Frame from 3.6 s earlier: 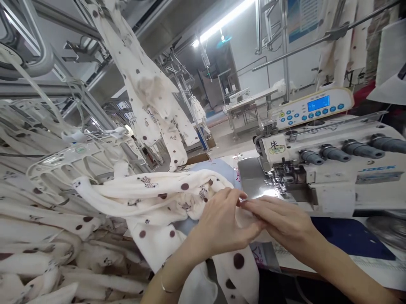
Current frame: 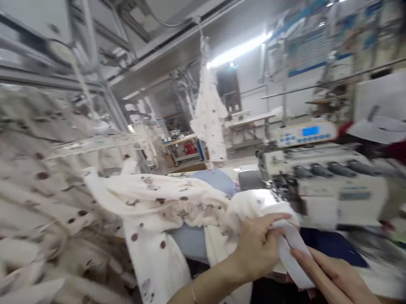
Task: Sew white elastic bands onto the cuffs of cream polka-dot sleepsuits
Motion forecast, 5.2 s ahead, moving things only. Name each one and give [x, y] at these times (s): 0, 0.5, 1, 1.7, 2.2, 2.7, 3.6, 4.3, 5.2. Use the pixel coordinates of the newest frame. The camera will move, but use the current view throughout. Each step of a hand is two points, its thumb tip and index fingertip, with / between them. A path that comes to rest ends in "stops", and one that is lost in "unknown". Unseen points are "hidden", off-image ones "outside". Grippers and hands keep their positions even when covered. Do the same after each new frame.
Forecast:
cream polka-dot sleepsuit: [174, 215] [180, 206] [187, 200] [196, 195] [199, 190] [198, 191] [192, 190] [194, 186] [195, 187]
white elastic band: [294, 249] [298, 233] [291, 217] [286, 204] [282, 198] [282, 202] [276, 202] [279, 205] [276, 193]
left hand: [279, 231]/[293, 219] [287, 208]/[285, 208] [287, 220]/[282, 216] [285, 194]/[283, 200] [281, 187]/[276, 195] [277, 190]/[277, 194] [270, 195]/[266, 197] [265, 188]/[258, 187] [270, 200]/[274, 199]

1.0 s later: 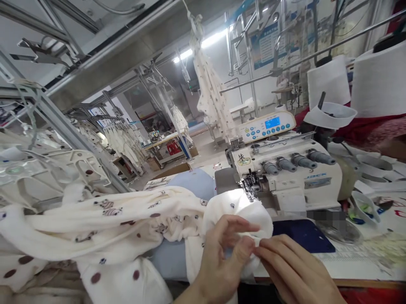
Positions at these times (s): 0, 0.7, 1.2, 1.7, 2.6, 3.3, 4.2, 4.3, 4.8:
cream polka-dot sleepsuit: [140, 232] [156, 220] [160, 211] [160, 212] [155, 210] [157, 205] [155, 207] [154, 210] [144, 218]
white elastic band: [259, 226] [256, 208] [252, 201] [253, 204] [248, 203] [251, 205] [247, 195] hidden hidden
left hand: [253, 236]/[251, 226] [253, 197]/[253, 204] [250, 189]/[247, 197] [247, 190]/[248, 195] [242, 196]/[239, 199] [238, 188]/[231, 188] [240, 205]/[245, 202] [239, 205]/[251, 202] [251, 229]/[249, 231]
right hand: [272, 258]/[256, 249] [256, 232]/[239, 230] [259, 226]/[243, 216] [273, 216]/[259, 206] [271, 229]/[257, 214] [264, 214]/[258, 208] [257, 219]/[252, 208] [256, 221]/[253, 209] [263, 229]/[254, 216]

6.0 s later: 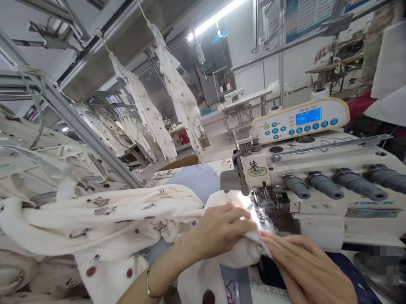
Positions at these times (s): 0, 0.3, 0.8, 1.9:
white elastic band: [263, 226] [269, 236] [265, 230] hidden
left hand: [245, 225]/[253, 226] [282, 300]/[271, 300] [243, 239]/[250, 235] [246, 238]/[248, 234]
right hand: [281, 255]/[262, 246] [288, 283]/[269, 266] [276, 259]/[266, 248] [279, 260]/[264, 238]

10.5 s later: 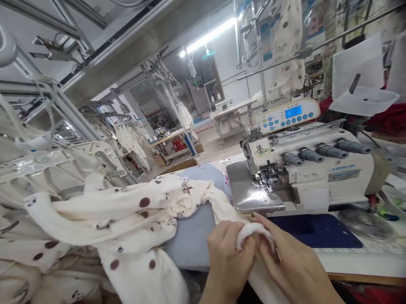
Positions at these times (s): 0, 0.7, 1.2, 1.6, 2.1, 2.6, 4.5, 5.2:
cream polka-dot sleepsuit: [149, 215] [158, 204] [177, 191] [203, 185] [160, 201] [152, 207] [170, 194] [163, 196]
white elastic band: hidden hidden hidden hidden [329, 217] [281, 206] [269, 199] [272, 192]
left hand: [242, 234]/[249, 232] [248, 179]/[244, 187] [253, 204]/[265, 191] [259, 210]/[279, 201] [305, 214]/[318, 196] [264, 207]/[269, 210] [260, 184]/[248, 183] [256, 180]/[247, 180]
right hand: [267, 238]/[258, 215] [278, 230]/[268, 235] [286, 217]/[281, 214] [396, 195]/outside [349, 231]/[346, 248] [310, 248]/[279, 239] [288, 216]/[277, 205] [284, 204]/[280, 202]

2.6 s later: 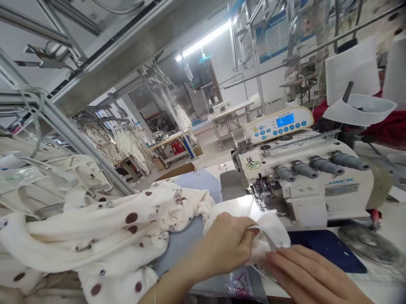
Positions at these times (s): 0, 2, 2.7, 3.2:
cream polka-dot sleepsuit: [130, 232] [153, 214] [145, 217] [144, 214]
white elastic band: [273, 230] [262, 218] [264, 210] [256, 207]
left hand: [254, 231]/[260, 234] [252, 199]/[239, 199] [248, 194]/[239, 194] [224, 212]/[227, 214]
right hand: [304, 284]/[270, 270] [282, 238]/[269, 226] [277, 225]/[272, 223] [272, 225]/[268, 218]

